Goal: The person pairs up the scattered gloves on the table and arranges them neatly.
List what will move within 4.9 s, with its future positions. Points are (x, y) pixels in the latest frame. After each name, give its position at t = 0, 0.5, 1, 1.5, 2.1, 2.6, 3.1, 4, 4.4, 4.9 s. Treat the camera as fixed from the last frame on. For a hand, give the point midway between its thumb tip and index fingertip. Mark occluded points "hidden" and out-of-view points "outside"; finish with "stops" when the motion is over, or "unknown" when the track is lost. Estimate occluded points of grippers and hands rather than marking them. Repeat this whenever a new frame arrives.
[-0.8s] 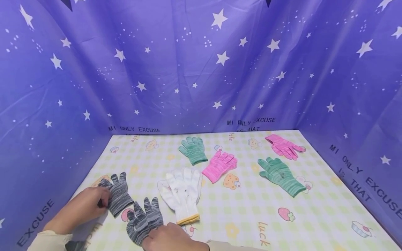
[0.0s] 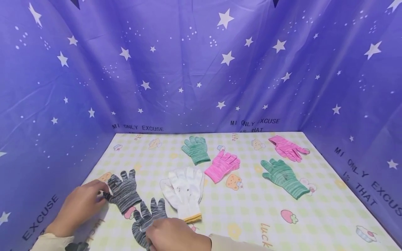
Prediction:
gray striped glove: (124, 192) (123, 191) (127, 191) (128, 191) (131, 191) (131, 190) (129, 191) (133, 192) stops
left hand: (112, 197) (120, 201) (127, 199) (128, 200) (126, 202) (127, 202) (130, 201) (130, 201) (124, 195) (123, 197)
right hand: (158, 248) (159, 226) (160, 227) (161, 230) (160, 232) (162, 231) (162, 230) stops

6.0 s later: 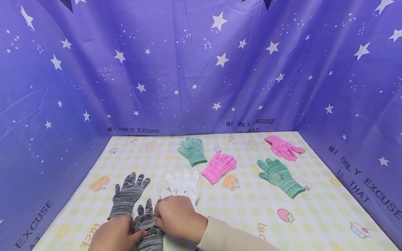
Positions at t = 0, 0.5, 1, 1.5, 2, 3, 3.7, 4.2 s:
gray striped glove: (149, 230) (148, 225) (145, 220) (140, 216) (137, 210) (132, 197) (132, 194) (131, 192)
left hand: (144, 235) (141, 226) (137, 218) (133, 211) (131, 204) (125, 195) (122, 191) (120, 189)
right hand: (164, 222) (173, 217) (174, 210) (176, 206) (177, 207) stops

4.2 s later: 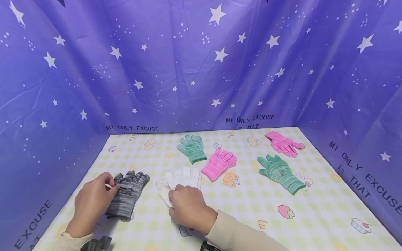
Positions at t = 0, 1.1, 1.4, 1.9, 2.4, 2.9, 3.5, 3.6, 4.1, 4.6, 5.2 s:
left hand: (119, 188) (119, 190) (120, 191) (121, 193) (122, 190) (138, 183) (154, 179) (156, 178) (166, 173) (180, 168) (191, 167)
right hand: (178, 208) (179, 209) (178, 209) (179, 209) (178, 208) (185, 201) (197, 195) (198, 195) (209, 192) (220, 187) (235, 182)

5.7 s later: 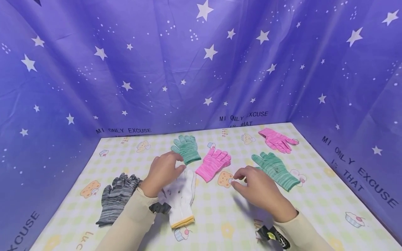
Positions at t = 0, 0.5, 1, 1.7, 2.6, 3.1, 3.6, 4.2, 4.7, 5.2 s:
green knit glove: (276, 170) (276, 170) (276, 170) (276, 170) (268, 166) stops
left hand: (189, 164) (195, 160) (196, 164) (199, 162) (200, 166) (198, 171) (196, 171) (197, 171) (199, 166) (197, 164)
right hand: (238, 183) (245, 180) (254, 175) (269, 173) (281, 175) (282, 177) stops

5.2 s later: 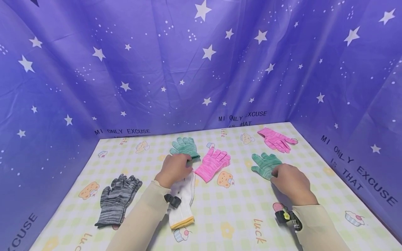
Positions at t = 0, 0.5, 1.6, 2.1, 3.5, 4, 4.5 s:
green knit glove: (268, 166) (267, 166) (265, 168) (263, 169) (259, 172) stops
left hand: (197, 164) (194, 162) (192, 156) (191, 156) (189, 152) stops
right hand: (279, 178) (278, 179) (274, 179) (273, 181) (267, 184) (266, 185) (264, 186)

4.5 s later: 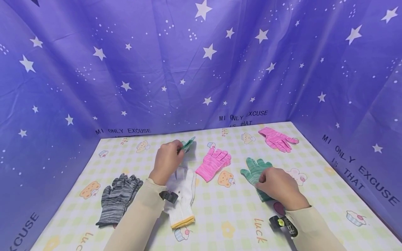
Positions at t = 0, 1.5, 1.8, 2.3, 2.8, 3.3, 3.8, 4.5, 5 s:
green knit glove: (257, 174) (251, 177) (250, 178) (248, 178) (247, 179) (244, 181) (242, 181) (239, 182) (238, 183)
left hand: (187, 149) (184, 145) (183, 145) stops
right hand: (265, 186) (258, 189) (256, 189) (255, 190) (252, 191) (249, 192) (248, 193) (245, 195) (244, 196)

